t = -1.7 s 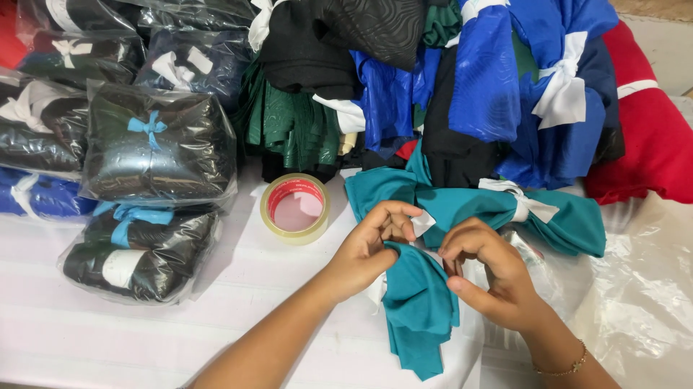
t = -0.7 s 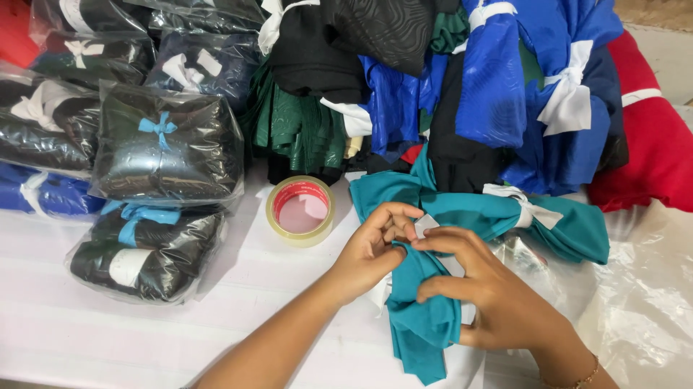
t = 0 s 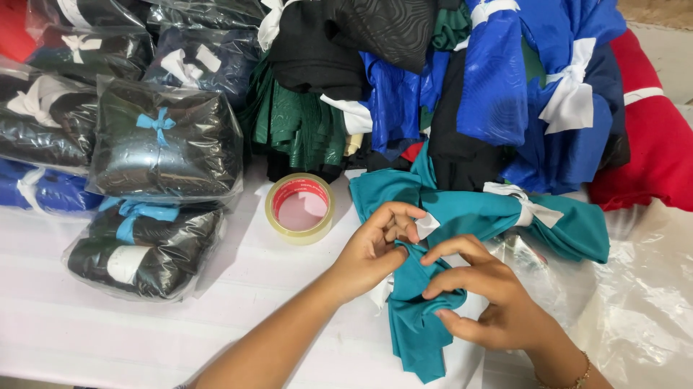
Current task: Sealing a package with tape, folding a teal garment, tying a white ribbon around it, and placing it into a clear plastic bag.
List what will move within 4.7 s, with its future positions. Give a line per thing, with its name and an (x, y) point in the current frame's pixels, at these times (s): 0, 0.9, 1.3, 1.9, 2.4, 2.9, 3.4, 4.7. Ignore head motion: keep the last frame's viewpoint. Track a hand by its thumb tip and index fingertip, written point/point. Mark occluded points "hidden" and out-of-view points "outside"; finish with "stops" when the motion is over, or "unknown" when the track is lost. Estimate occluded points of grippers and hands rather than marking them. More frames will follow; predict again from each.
teal garment bundle with white bow: (418, 300) (420, 300) (421, 301) (418, 300) (418, 302) (418, 301) (420, 301) (413, 282)
left hand: (406, 247)/(423, 218) (429, 276)/(436, 267) (430, 274)/(426, 263) (422, 261)/(430, 243) (421, 258)/(428, 238) (422, 260)/(428, 241) (406, 235)/(418, 229) (383, 225)/(381, 193)
right hand: (435, 309)/(427, 297) (443, 277)/(443, 270) (437, 270)/(440, 256) (440, 265)/(441, 252) (432, 282)/(437, 257) (433, 281)/(444, 274) (437, 280)/(439, 269) (411, 287)/(419, 234)

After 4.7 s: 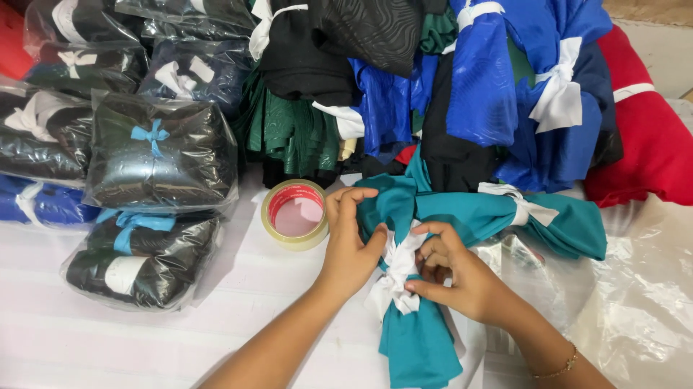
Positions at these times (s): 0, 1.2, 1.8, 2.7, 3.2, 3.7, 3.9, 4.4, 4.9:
teal garment bundle with white bow: (409, 283) (428, 275) (426, 287) (427, 289) (422, 290) (413, 287) (415, 287) (421, 279) (423, 282)
left hand: (379, 228)/(375, 195) (393, 226)/(392, 201) (413, 245)/(414, 216) (423, 253)/(396, 186) (401, 236)/(378, 179) (369, 206)/(356, 171) (395, 217)/(374, 171) (391, 215)/(379, 188) (410, 233)/(396, 191)
right hand: (408, 289)/(415, 236) (439, 262)/(466, 200) (452, 239)/(440, 200) (458, 238)/(470, 191) (468, 245)/(479, 203) (422, 269)/(432, 204) (419, 259)/(431, 205) (430, 257)/(455, 195) (432, 252)/(441, 199)

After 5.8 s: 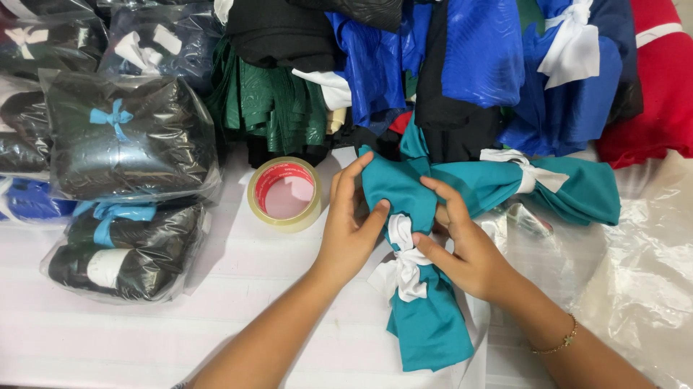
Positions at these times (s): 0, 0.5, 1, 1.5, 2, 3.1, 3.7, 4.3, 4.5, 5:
teal garment bundle with white bow: (415, 259) (416, 255) (418, 269) (416, 274) (418, 280) (425, 285) (427, 281) (428, 283) (428, 284) (433, 280)
left hand: (382, 203)/(369, 153) (386, 197)/(359, 158) (389, 202)/(360, 150) (386, 194)/(354, 146) (369, 189)/(349, 153) (406, 221)/(413, 183) (414, 226)/(407, 173) (402, 215)/(379, 160) (400, 210)/(380, 158) (422, 247)/(389, 160)
right hand: (419, 238)/(424, 180) (420, 245)/(457, 171) (417, 262)/(470, 160) (416, 240)/(439, 165) (410, 256)/(409, 194) (440, 219)/(439, 199) (453, 211)/(478, 171) (416, 258)/(414, 202) (419, 258)/(418, 190) (433, 241)/(449, 175)

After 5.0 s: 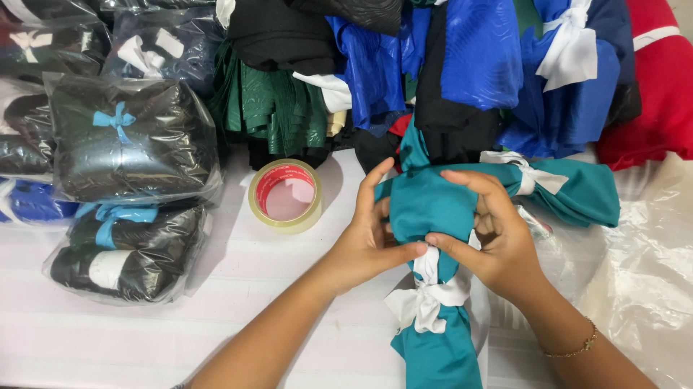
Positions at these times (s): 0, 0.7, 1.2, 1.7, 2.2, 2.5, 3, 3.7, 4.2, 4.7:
teal garment bundle with white bow: (433, 281) (431, 281) (432, 281) (433, 280) (434, 288) (436, 288) (434, 288) (434, 287) (401, 238) (375, 212)
left hand: (422, 249)/(389, 162) (417, 239)/(398, 169) (420, 240)/(395, 167) (419, 231)/(374, 160) (426, 237)/(427, 188) (421, 234)/(425, 194) (435, 280)/(431, 209) (436, 281)/(418, 184) (393, 215)/(365, 170) (355, 183)/(324, 166)
right hand: (433, 242)/(448, 177) (424, 247)/(430, 187) (422, 253)/(425, 194) (427, 245)/(432, 195) (428, 247)/(437, 192) (430, 243)/(436, 192) (437, 238)/(447, 195) (439, 234)/(451, 194) (443, 253)/(446, 164) (418, 276)/(404, 240)

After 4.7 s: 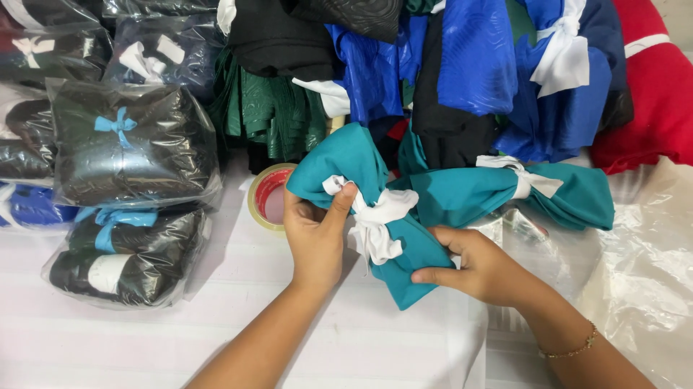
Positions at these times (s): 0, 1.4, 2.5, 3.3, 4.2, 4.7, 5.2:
teal garment bundle with white bow: (374, 214) (375, 209) (375, 211) (370, 207) (387, 208) (397, 205) (405, 211)
left hand: (354, 186)/(324, 169) (363, 194)/(329, 166) (366, 199)/(331, 170) (357, 195)/(325, 171) (367, 197)/(362, 170) (370, 193)/(378, 170) (387, 207)/(384, 184)
right hand: (417, 278)/(402, 242) (413, 272)/(401, 257) (412, 259)/(400, 247) (412, 251)/(398, 227) (413, 265)/(431, 218) (419, 257)/(441, 209) (424, 257)/(460, 177)

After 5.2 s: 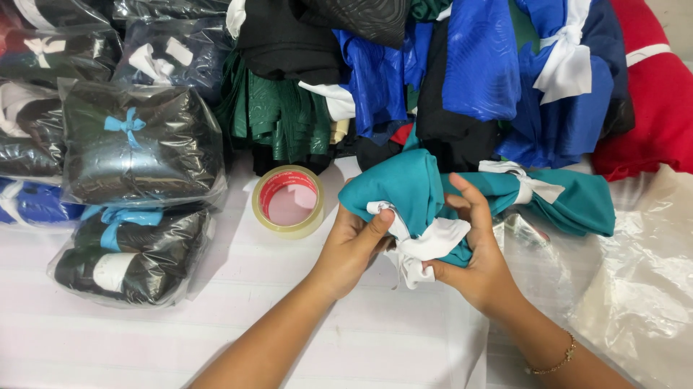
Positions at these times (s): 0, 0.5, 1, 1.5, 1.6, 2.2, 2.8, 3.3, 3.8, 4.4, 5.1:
teal garment bundle with white bow: (408, 214) (415, 223) (407, 227) (406, 232) (403, 232) (412, 240) (413, 241) (415, 242) (415, 242) (419, 245) (421, 253)
clear plastic bag: (537, 270) (537, 270) (537, 270) (537, 270) (537, 270) (537, 270) (535, 292) (541, 309) (591, 332) (436, 237) (365, 190)
left hand: (390, 209)/(387, 187) (399, 212)/(392, 185) (389, 206)/(347, 146) (402, 214)/(375, 180) (397, 209)/(376, 183) (399, 211)/(379, 190) (398, 211)/(380, 190) (397, 212)/(382, 190) (398, 213)/(382, 197) (399, 214)/(391, 183) (414, 274)/(413, 189)
right hand: (426, 260)/(462, 181) (423, 271)/(451, 179) (421, 262)/(428, 187) (420, 259)/(421, 196) (427, 256)/(426, 192) (539, 230)/(567, 233) (489, 279)/(501, 204) (478, 253)/(462, 268) (512, 279)/(505, 305) (518, 122)/(536, 115) (481, 204)/(475, 171)

